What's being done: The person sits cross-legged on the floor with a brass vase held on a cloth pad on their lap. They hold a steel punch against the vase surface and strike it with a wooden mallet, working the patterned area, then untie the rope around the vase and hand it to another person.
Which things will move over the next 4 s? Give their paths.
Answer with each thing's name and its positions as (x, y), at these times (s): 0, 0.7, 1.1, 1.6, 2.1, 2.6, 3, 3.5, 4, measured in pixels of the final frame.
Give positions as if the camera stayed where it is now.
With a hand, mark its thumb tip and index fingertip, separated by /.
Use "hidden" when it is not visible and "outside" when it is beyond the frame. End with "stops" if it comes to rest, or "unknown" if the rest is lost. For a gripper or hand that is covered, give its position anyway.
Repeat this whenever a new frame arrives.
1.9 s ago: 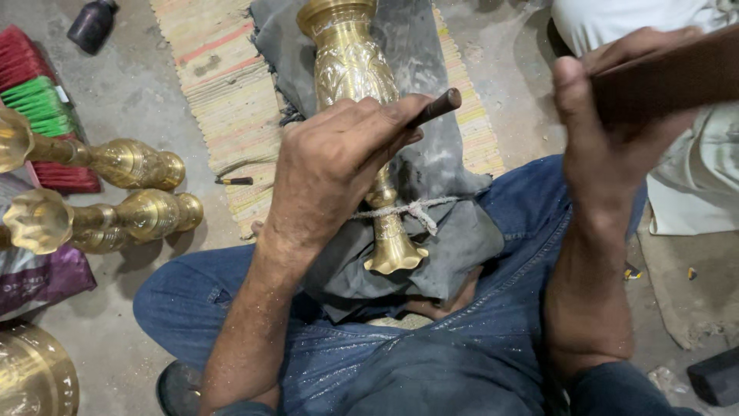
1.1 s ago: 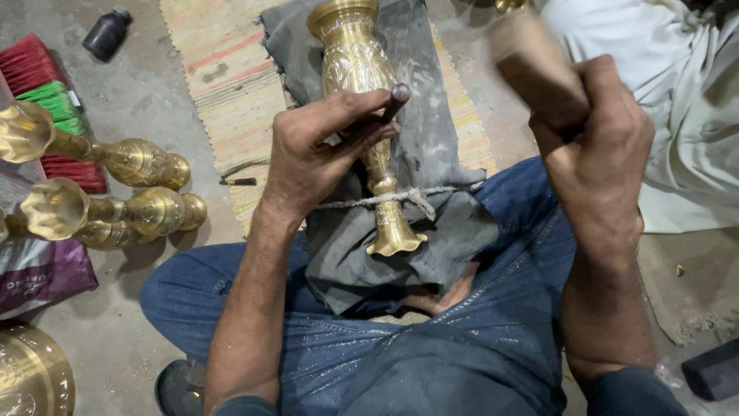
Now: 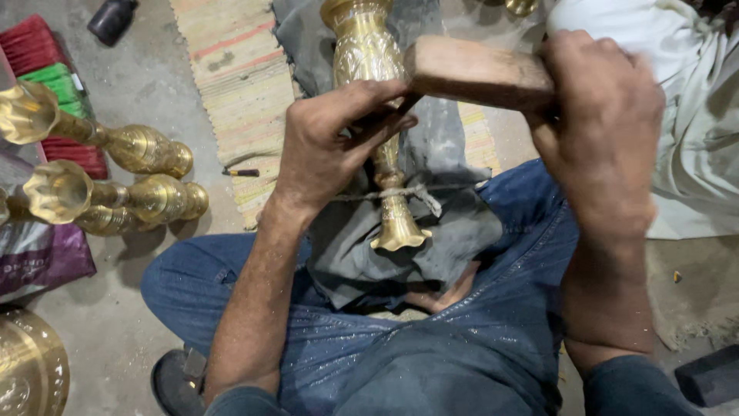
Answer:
steel punch: (400, 109) (347, 108) (382, 95) (433, 96) (444, 95) stops
wooden block mallet: (483, 74) (399, 20) (402, 18) (495, 28) (493, 48) (514, 50) (536, 41) (542, 43) (531, 47)
engraved brass vase: (376, 118) (384, 114) (393, 106) (400, 96) stops
left hand: (403, 124)/(401, 87) (369, 135)/(352, 99) (401, 123)/(382, 82) (433, 126)/(430, 88) (438, 128)/(438, 90) (437, 126)/(438, 89) (440, 125)/(440, 85) (435, 129)/(435, 93) (438, 127)/(438, 87)
right hand: (521, 78)/(546, 65) (396, 98)/outside (413, 99)/outside (482, 71)/(508, 20) (509, 65)/(523, 40) (497, 77)/(516, 62) (498, 67)/(523, 46) (498, 70)/(513, 60) (499, 65)/(521, 48)

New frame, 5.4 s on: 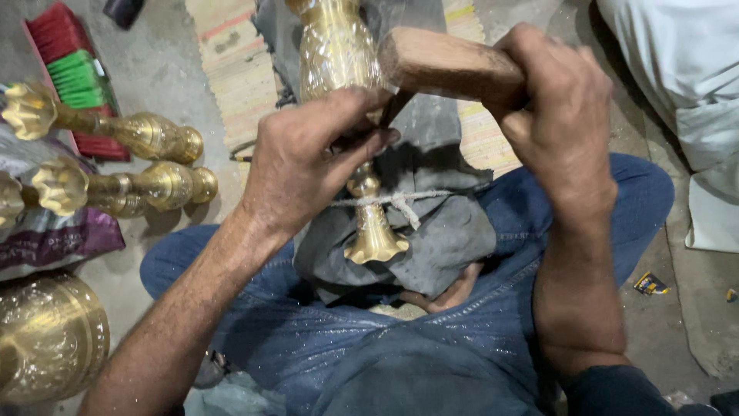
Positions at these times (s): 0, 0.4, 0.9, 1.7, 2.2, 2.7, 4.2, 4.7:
steel punch: (393, 110) (397, 104) (394, 101) (400, 103) (398, 99) (395, 97) (377, 104) (369, 101)
wooden block mallet: (456, 67) (543, 42) (470, 62) (515, 44) (524, 44) (514, 43) (466, 57) (507, 36)
left hand: (390, 141)/(387, 98) (389, 142)/(388, 95) (386, 137)/(384, 95) (393, 134)/(390, 97) (394, 132)/(388, 95) (391, 135)/(383, 91) (379, 138)/(365, 94) (372, 135)/(358, 90)
right hand: (484, 77)/(515, 58) (502, 72)/(524, 34) (494, 75)/(518, 47) (495, 72)/(523, 50) (497, 87)/(516, 50) (509, 73)/(528, 52) (518, 83)/(527, 52) (514, 79)/(531, 44)

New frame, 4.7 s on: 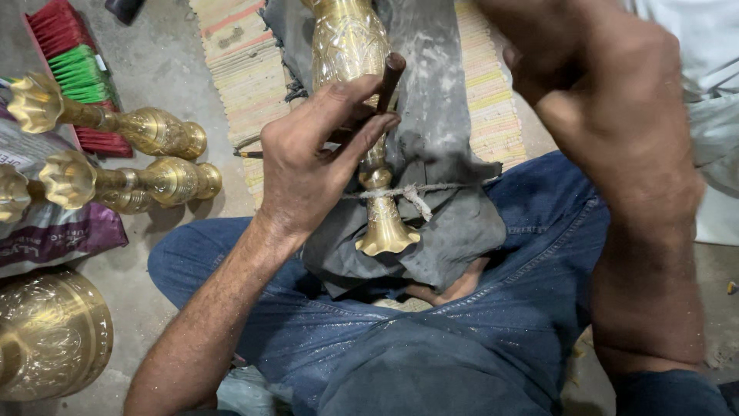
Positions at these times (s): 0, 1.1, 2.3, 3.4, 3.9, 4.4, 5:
steel punch: (387, 90) (378, 86) (365, 86) (351, 104) (338, 96) (338, 108) (334, 104)
wooden block mallet: (525, 25) (453, 22) (500, 12) (416, 33) hidden hidden hidden
left hand: (389, 125)/(376, 79) (380, 123)/(366, 82) (371, 118)/(356, 87) (358, 124)/(342, 92) (356, 123)/(335, 92) (357, 128)/(337, 102) (355, 128)/(329, 94)
right hand: (531, 68)/(550, 33) (517, 40)/outside (516, 44)/(539, 13) (510, 45)/(524, 9) unknown

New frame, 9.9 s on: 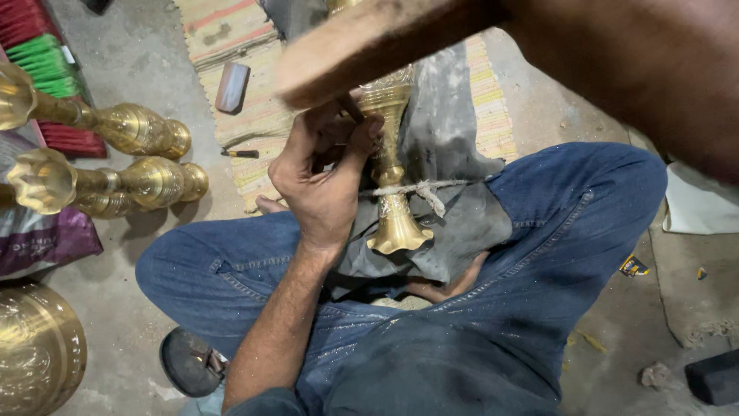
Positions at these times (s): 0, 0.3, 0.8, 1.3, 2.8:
steel punch: (352, 110) (345, 102) (343, 103) (192, 135) (365, 90)
left hand: (371, 128)/(346, 100) (371, 128)/(347, 97) (368, 132)/(345, 101) (240, 142)/(216, 125) (384, 115)/(368, 73)

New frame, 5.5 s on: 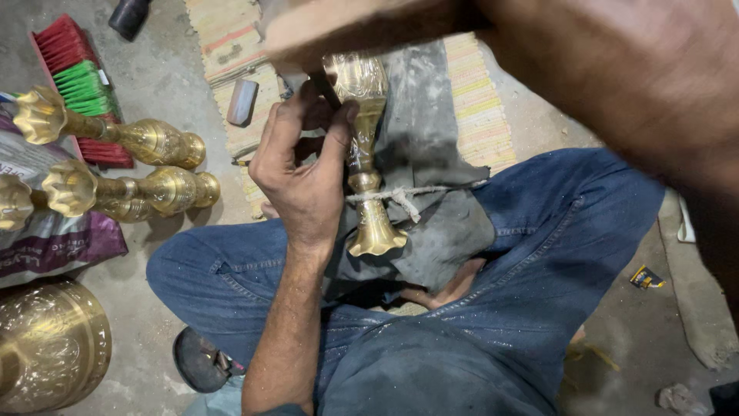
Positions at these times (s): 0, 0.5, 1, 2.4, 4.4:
steel punch: (327, 89) (329, 85) (330, 84) (336, 95) (357, 120)
wooden block mallet: (375, 25) (368, 28) (440, 10) (337, 14) (394, 65)
left hand: (348, 114)/(329, 89) (352, 113)/(329, 85) (352, 112)/(332, 90) (361, 115)/(340, 97) (371, 127)/(346, 105)
right hand: (492, 26)/(496, 9) (484, 28)/(496, 6) (487, 29)/(487, 2) (487, 36)/(478, 16) (509, 60)/(480, 9)

